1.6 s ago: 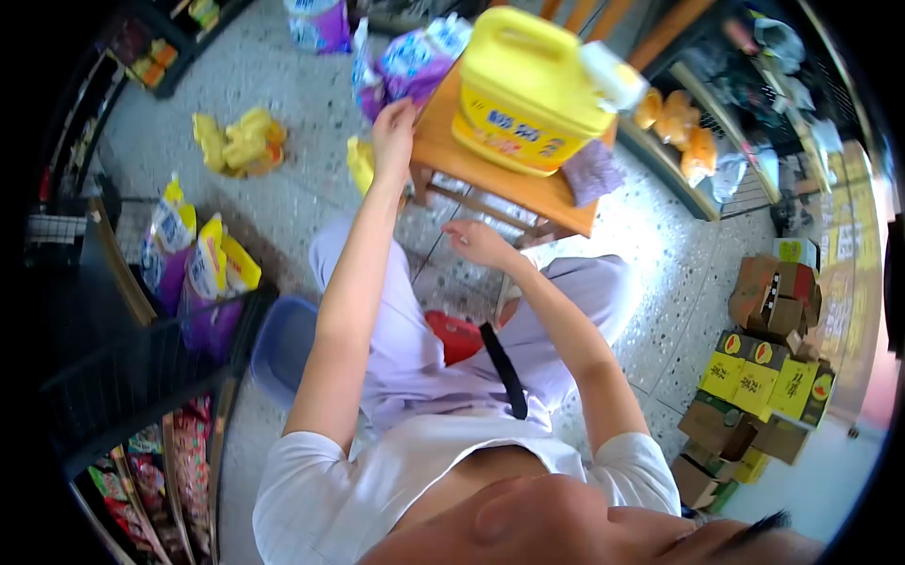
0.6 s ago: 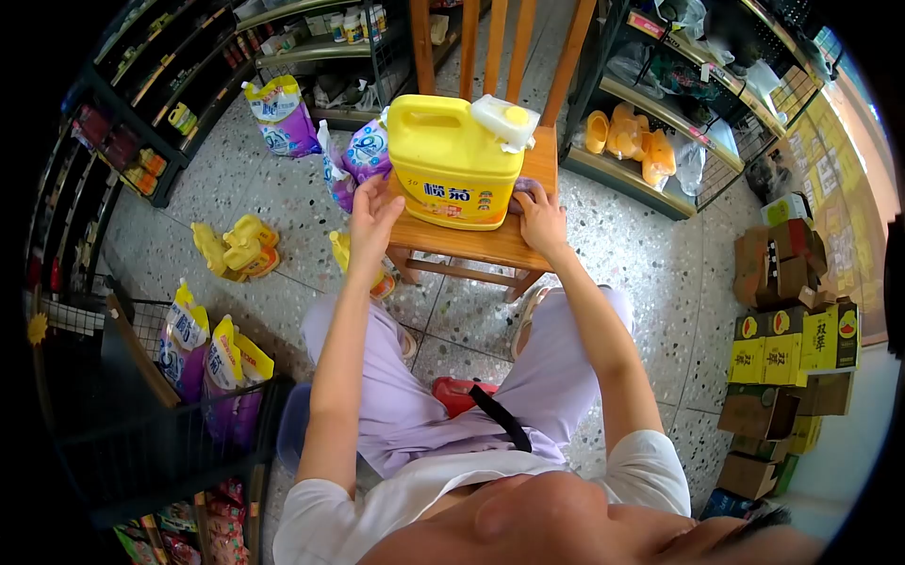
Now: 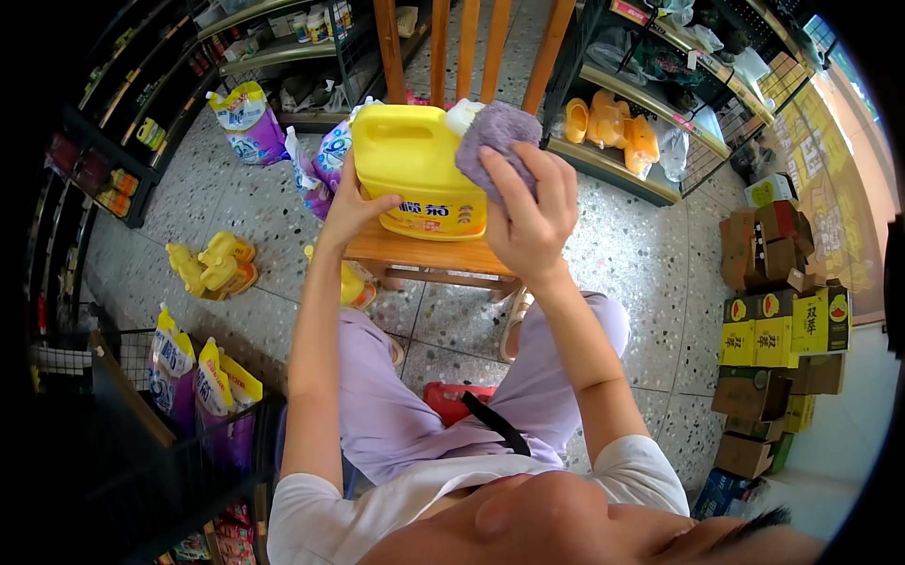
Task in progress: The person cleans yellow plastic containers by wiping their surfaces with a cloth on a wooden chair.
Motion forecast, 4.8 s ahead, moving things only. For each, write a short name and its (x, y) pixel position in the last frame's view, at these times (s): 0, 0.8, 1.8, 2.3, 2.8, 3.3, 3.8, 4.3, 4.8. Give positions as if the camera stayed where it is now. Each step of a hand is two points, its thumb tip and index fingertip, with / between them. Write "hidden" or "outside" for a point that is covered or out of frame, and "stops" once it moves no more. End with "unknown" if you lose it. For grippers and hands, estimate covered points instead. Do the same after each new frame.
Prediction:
large yellow detergent jug with pump: (421, 169) (425, 175) (395, 171) (395, 175) (404, 171) (402, 178) (381, 181) (371, 177) (382, 178)
purple cleaning cloth: (498, 144) (509, 234) (471, 171) (427, 176) (397, 203) (450, 229) (451, 162) (407, 173) (409, 206)
left hand: (401, 200)/(372, 142) (418, 208)/(371, 153) (432, 219)/(367, 175) (429, 212)/(368, 176) (426, 215)/(370, 176) (414, 235)/(363, 174) (409, 225)/(358, 160) (413, 213)/(370, 157) (415, 213)/(371, 156)
right hand: (503, 185)/(488, 154) (518, 246)/(516, 222) (456, 202)/(459, 164) (417, 211)/(418, 171) (404, 239)/(388, 204) (457, 252)/(452, 231) (447, 195)/(445, 162) (398, 203)/(398, 170) (401, 188)/(395, 168)

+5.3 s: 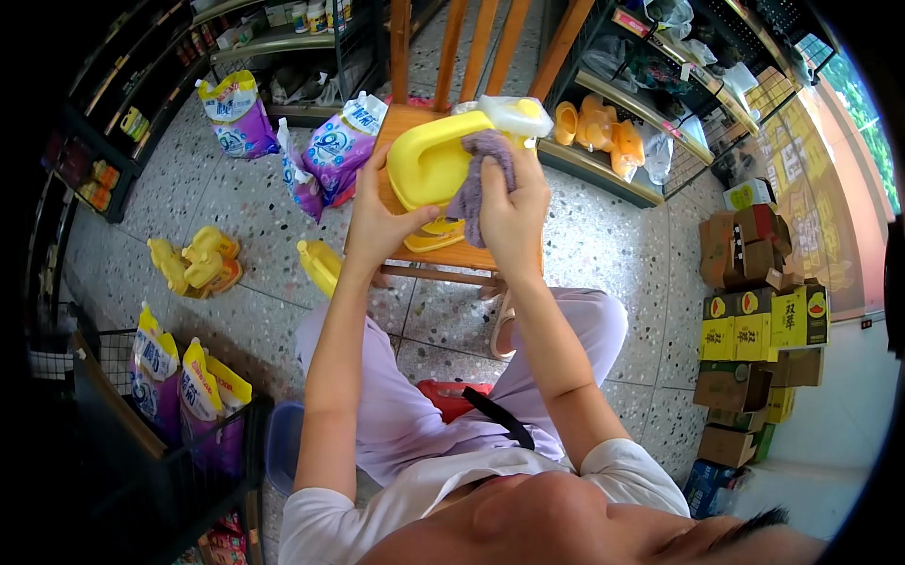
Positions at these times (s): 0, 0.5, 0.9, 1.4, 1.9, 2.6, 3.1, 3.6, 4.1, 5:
purple cleaning cloth: (482, 177) (488, 127) (436, 125) (406, 125) (399, 157) (498, 208) (518, 131) (520, 161) (520, 181) (492, 180)
left hand: (437, 210)/(390, 147) (438, 212)/(390, 147) (441, 208)/(391, 146) (435, 204)/(390, 144) (435, 202)/(370, 140) (434, 217)/(372, 137) (436, 216)/(390, 142) stops
right hand: (488, 163)/(483, 141) (480, 136)/(483, 109) (427, 156)/(426, 121) (409, 174)/(394, 141) (404, 208)/(390, 176) (499, 228)/(488, 209) (509, 168)/(510, 134) (507, 196)/(509, 164) (505, 211)/(510, 178) (475, 212)/(476, 179)

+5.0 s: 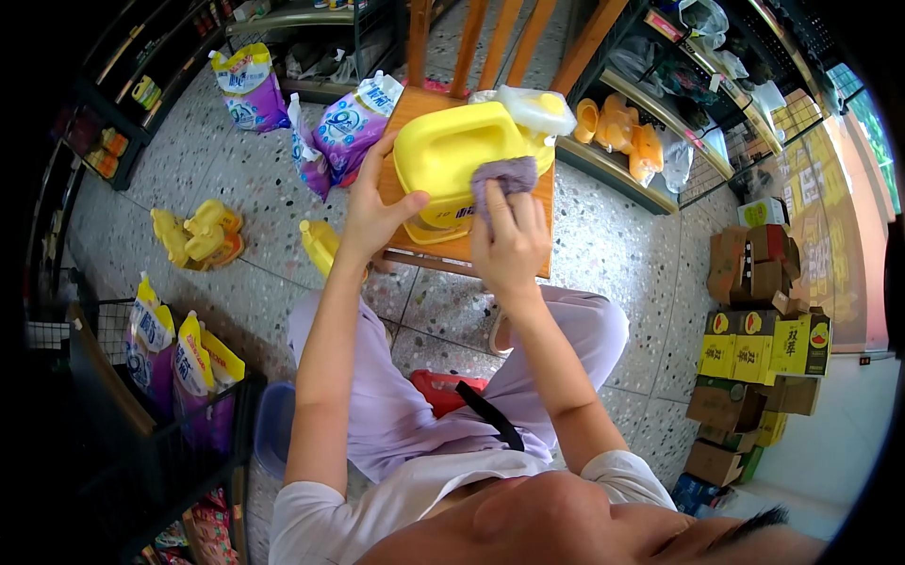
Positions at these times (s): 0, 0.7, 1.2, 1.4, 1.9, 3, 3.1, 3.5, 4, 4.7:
purple cleaning cloth: (502, 181) (474, 188) (479, 187) (452, 188) (479, 219) (449, 213) (463, 209) (565, 195) (589, 180) (544, 192)
left hand: (429, 195)/(397, 135) (430, 196)/(400, 134) (432, 197)/(399, 135) (429, 199)/(397, 133) (422, 194)/(397, 136) (426, 193)/(398, 135) (432, 197)/(399, 136) (435, 190)/(404, 135) (433, 190)/(404, 133) (397, 123)/(406, 98)
right hand: (481, 213)/(485, 179) (464, 222)/(460, 187) (462, 220)/(461, 183) (438, 227)/(433, 190) (475, 251)/(469, 222) (438, 238)/(437, 214) (450, 236)/(450, 210) (546, 201)/(562, 180) (586, 174)/(592, 153) (545, 180)/(541, 155)

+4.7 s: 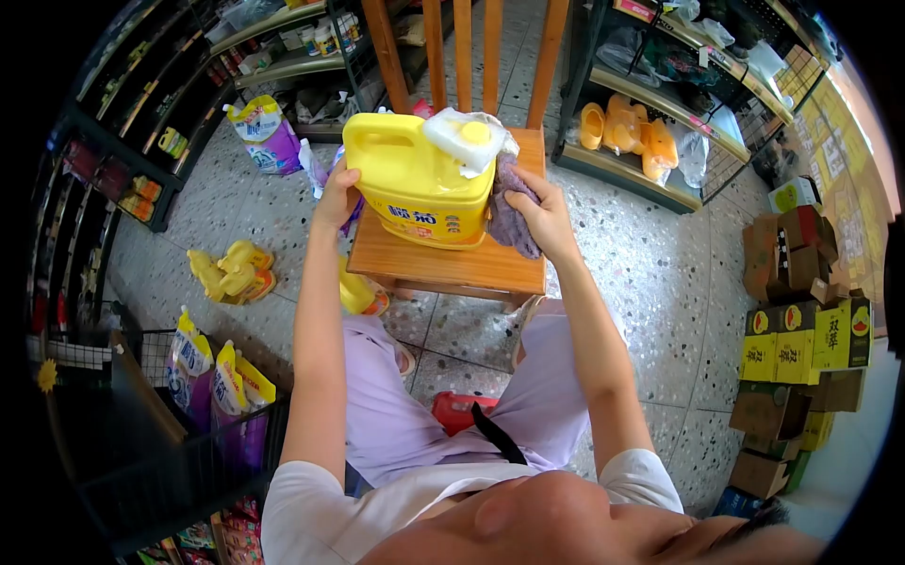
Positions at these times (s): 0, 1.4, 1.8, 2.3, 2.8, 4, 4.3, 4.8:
purple cleaning cloth: (511, 209) (512, 211) (513, 192) (508, 191) (491, 221) (487, 232) (486, 292) (500, 214)
left hand: (356, 167)/(370, 140) (453, 175)/(443, 170) (451, 177)/(447, 172) stops
right hand: (507, 197)/(504, 172) (505, 200)/(513, 183) (474, 187)/(476, 177) (467, 177)/(469, 171) (474, 207)/(476, 202) (471, 212)/(476, 210) (472, 267)/(468, 257) (507, 204)/(520, 187)

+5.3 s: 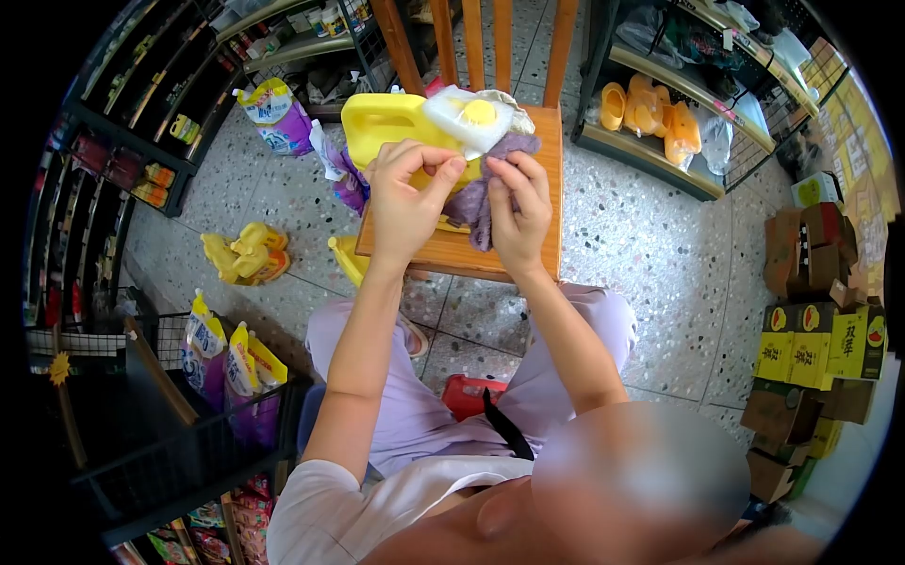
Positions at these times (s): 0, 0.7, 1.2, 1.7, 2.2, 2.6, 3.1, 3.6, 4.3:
large yellow detergent jug with pump: (421, 150) (433, 157) (428, 165) (420, 152) (418, 163) (422, 167) (416, 159) (400, 166) (376, 176)
purple cleaning cloth: (484, 191) (507, 182) (493, 201) (444, 189) (482, 200) (510, 208) (481, 224) (434, 242) (382, 200)
left hand: (458, 163)/(450, 163) (455, 167)/(445, 169) (420, 172)/(412, 173) (413, 170)/(413, 168) (415, 175)/(413, 169) (429, 207)/(420, 191) (442, 215)/(377, 164) (402, 224)/(365, 149) (416, 201)/(353, 161)
right hand: (490, 179)/(490, 163) (506, 128)/(497, 122) (501, 175)/(500, 159) (431, 219)/(420, 188) (450, 267)/(435, 257) (526, 176)/(525, 154) (483, 196)/(478, 170) (434, 233)/(422, 209) (342, 164)/(334, 156)

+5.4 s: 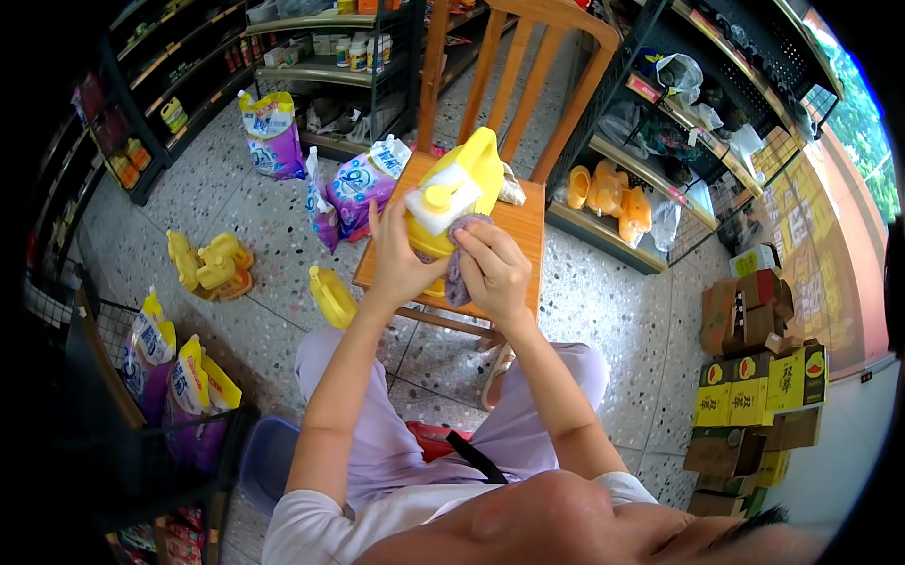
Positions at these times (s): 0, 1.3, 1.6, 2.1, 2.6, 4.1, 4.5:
purple cleaning cloth: (462, 258) (482, 234) (481, 229) (477, 223) (472, 221) (510, 210) (497, 235)
left hand: (458, 251)/(416, 190) (429, 258)/(407, 194) stops
right hand: (464, 250)/(460, 233) (481, 244)/(477, 226) (477, 234)/(472, 216) (478, 204)/(475, 189) (480, 182)/(473, 164) (516, 186)/(514, 172) (504, 187)/(502, 182)

